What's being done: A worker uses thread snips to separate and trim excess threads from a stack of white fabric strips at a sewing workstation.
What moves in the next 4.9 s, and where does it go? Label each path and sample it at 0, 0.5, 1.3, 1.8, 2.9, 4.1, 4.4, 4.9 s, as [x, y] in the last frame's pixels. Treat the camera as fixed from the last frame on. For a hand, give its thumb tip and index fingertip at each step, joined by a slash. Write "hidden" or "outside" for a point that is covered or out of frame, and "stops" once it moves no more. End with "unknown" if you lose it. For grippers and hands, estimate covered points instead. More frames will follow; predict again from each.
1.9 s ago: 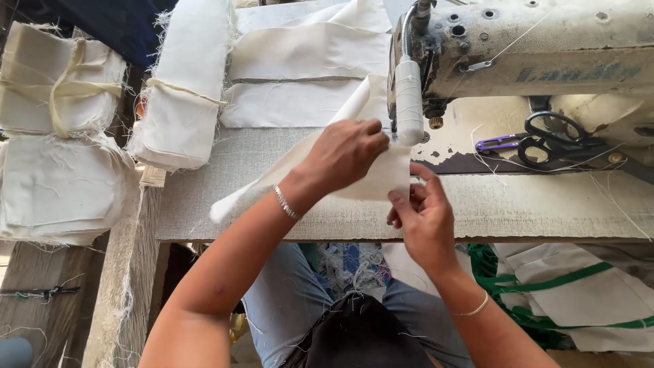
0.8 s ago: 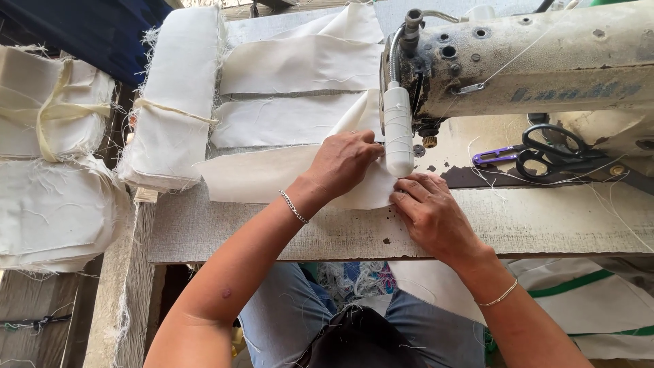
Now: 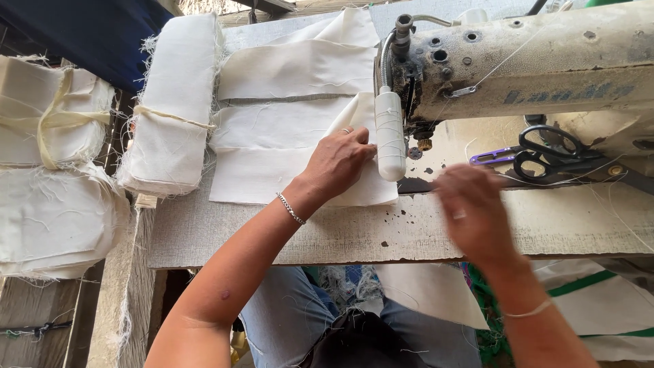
white fabric strip: [286, 175] [289, 170] [288, 168] [284, 127] [296, 119] stops
white fabric strip: [429, 291] [429, 291] [429, 291] [429, 291] [429, 291] [316, 198] [318, 190] [303, 179]
left hand: [366, 154]/[370, 155] [384, 205]/[388, 189] [370, 206]/[380, 202] [367, 162]/[378, 157] [346, 297]/[340, 311] [265, 178]/[242, 161] [314, 215]/[319, 190] [300, 203]/[307, 181]
right hand: [437, 192]/[434, 183] [595, 162]/[619, 154] [388, 221]/[390, 201] [573, 153]/[622, 137] [499, 283]/[496, 280] [404, 186]/[428, 151] [396, 207]/[397, 179] [378, 204]/[384, 171]

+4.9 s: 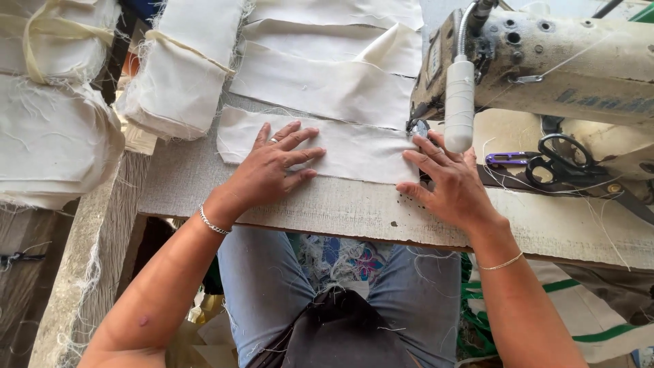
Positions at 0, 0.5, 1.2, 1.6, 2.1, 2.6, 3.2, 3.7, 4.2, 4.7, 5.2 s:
white fabric strip: [332, 147] [262, 164] stops
white fabric strip: hidden hidden [284, 160] [299, 138] [302, 142] [301, 144] [301, 140] [297, 140] [297, 132] [301, 134] [304, 138]
left hand: [317, 173]/[326, 152] [203, 94]/[187, 93] [362, 191]/[369, 157] [407, 130]/[400, 127] [396, 138]/[392, 140] [396, 138]/[391, 137] [397, 136]/[393, 135] [396, 133]/[390, 137] [398, 136]/[395, 126] [399, 180]/[396, 175] [391, 189]/[395, 181]
right hand: [396, 187]/[405, 155] [404, 188]/[411, 150] [348, 215]/[347, 216] [422, 173]/[440, 154] [411, 195]/[413, 181] [415, 204]/[416, 190] [470, 198]/[472, 192] [592, 177]/outside [595, 182]/outside [403, 215]/[414, 192] [405, 215]/[411, 196]

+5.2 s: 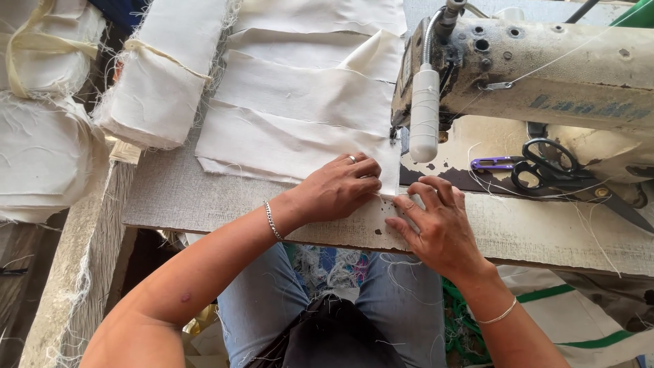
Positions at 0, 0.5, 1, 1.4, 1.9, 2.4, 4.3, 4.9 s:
white fabric strip: [286, 145] [286, 147] [288, 151] [285, 152] [287, 144] [284, 145] [272, 100] [296, 106]
left hand: [375, 195]/[378, 186] [380, 188]/[378, 187] [383, 187]/[382, 184] [380, 191]/[384, 184] [378, 187]/[383, 185] [382, 183]/[378, 184] [375, 139]/[376, 138] [215, 71]/[234, 78]
right hand: [388, 221]/[395, 201] [387, 221]/[394, 196] [385, 220]/[395, 196] [384, 220]/[394, 195] [398, 211]/[405, 190] unknown

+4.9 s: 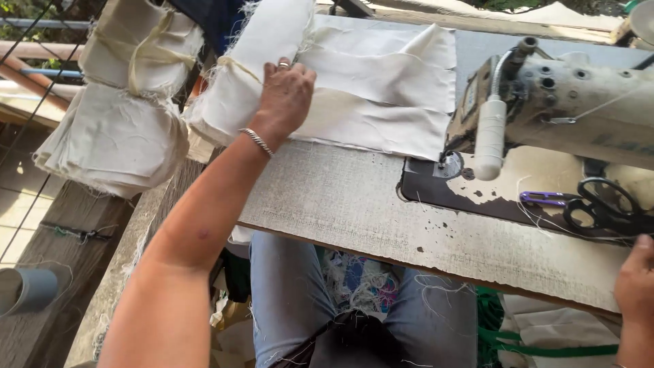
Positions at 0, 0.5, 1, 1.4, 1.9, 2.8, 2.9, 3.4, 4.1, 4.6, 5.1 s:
white fabric strip: [358, 123] [401, 154] [404, 138] [402, 143] [422, 120] stops
white fabric strip: hidden hidden hidden hidden hidden [321, 196] [326, 197] [342, 159] [341, 177] stops
left hand: [291, 86]/[306, 93] [418, 218]/[434, 203] [429, 195]/[430, 172] [438, 184]/[433, 174] [250, 116]/[236, 110] [421, 220]/[428, 195] [432, 198]/[428, 198] [427, 158]/[421, 162] [428, 167]/[432, 169] [428, 160]/[438, 166] [429, 160]/[433, 167]

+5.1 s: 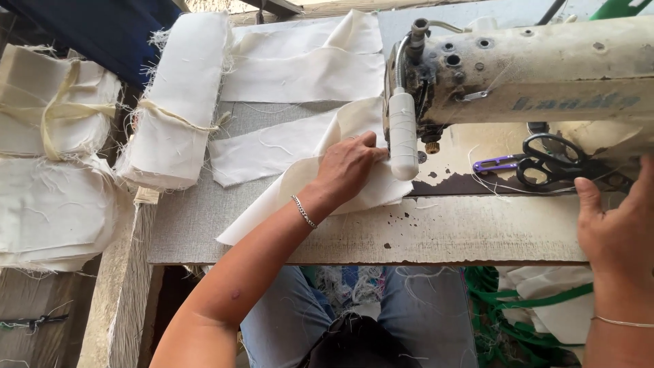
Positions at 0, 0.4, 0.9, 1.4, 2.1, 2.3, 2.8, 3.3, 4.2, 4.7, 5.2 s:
purple thread snips: [497, 165] [497, 165] [497, 165] [497, 165] [497, 165] [497, 165] [497, 165] [497, 165] [424, 218] [436, 221] [346, 298]
white fabric strip: [271, 149] [271, 149] [271, 149] [271, 149] [271, 149] [271, 149] [271, 149] [271, 149] [271, 149] [271, 149] [200, 282]
white fabric strip: [353, 120] [353, 120] [353, 120] [353, 120] [353, 120] [353, 120] [353, 120] [353, 120] [290, 231] [260, 287] [256, 290]
white fabric strip: [291, 192] [292, 190] [289, 188] [296, 172] [289, 168] [289, 150] [281, 138] [284, 137] [233, 283] [212, 355] [245, 343]
left hand: [374, 155]/[381, 161] [392, 204]/[387, 185] [382, 199]/[385, 194] [372, 197]/[381, 202] [371, 196]/[389, 190] [372, 176]/[390, 173] [371, 162]/[385, 153] [371, 156]/[384, 149] [340, 283]/[332, 283] [314, 335]/[308, 331] [306, 346]/[322, 335]
right hand: [581, 179]/[648, 156] [432, 223]/[436, 215] [384, 226]/[393, 205] [391, 224]/[397, 206] [391, 220]/[390, 198] [388, 202]/[391, 179] [592, 175]/[630, 162] [576, 178]/[626, 158] [429, 215]/[427, 195] [455, 238]/[430, 213] [347, 306]/[345, 289]

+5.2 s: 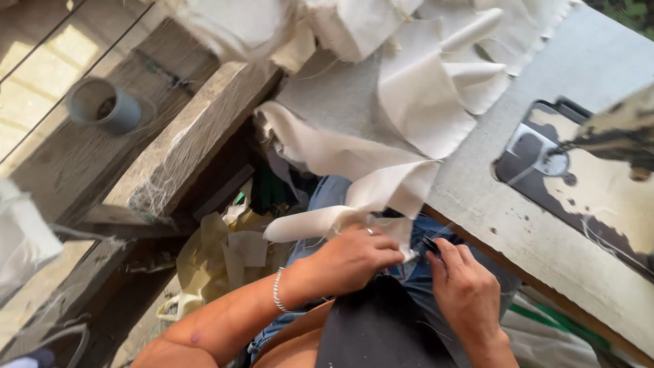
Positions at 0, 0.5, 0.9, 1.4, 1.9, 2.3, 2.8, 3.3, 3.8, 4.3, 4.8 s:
purple thread snips: [432, 247] [434, 247] [450, 283] [448, 287] [458, 287] [403, 284] [378, 295] [370, 289] [361, 272] [374, 285] [371, 256]
white fabric strip: [322, 148] [335, 161] [334, 161] [351, 166] [363, 172] [334, 187] [309, 201] [312, 201] [312, 206] [299, 178] [354, 155]
white fabric strip: [393, 186] [365, 195] [363, 192] [381, 192] [404, 200] [372, 218] [342, 233] [344, 235] [346, 240] [311, 243] [302, 215]
white fabric strip: [327, 223] [342, 236] [328, 247] [349, 239] [315, 249] [293, 262] [273, 278] [277, 276] [281, 277] [268, 277] [325, 269]
left hand: [380, 260]/[400, 260] [331, 257]/[316, 208] [255, 239]/[263, 236] [290, 216]/[290, 203] [415, 267]/[406, 271] [384, 281]/[370, 283] [361, 301]/[357, 295] [358, 300]/[359, 296] [347, 320]/[347, 321] [251, 285]/[242, 292] [337, 258]/[334, 250]
right hand: [431, 254]/[439, 240] [421, 240]/[431, 234] [450, 260]/[450, 266] [438, 270]/[433, 268] [437, 273]/[442, 263] [399, 286]/[406, 274] [378, 296]/[380, 281] [379, 297]/[380, 278] [370, 274]/[367, 261] [372, 289]/[380, 281] [359, 249]/[364, 235]

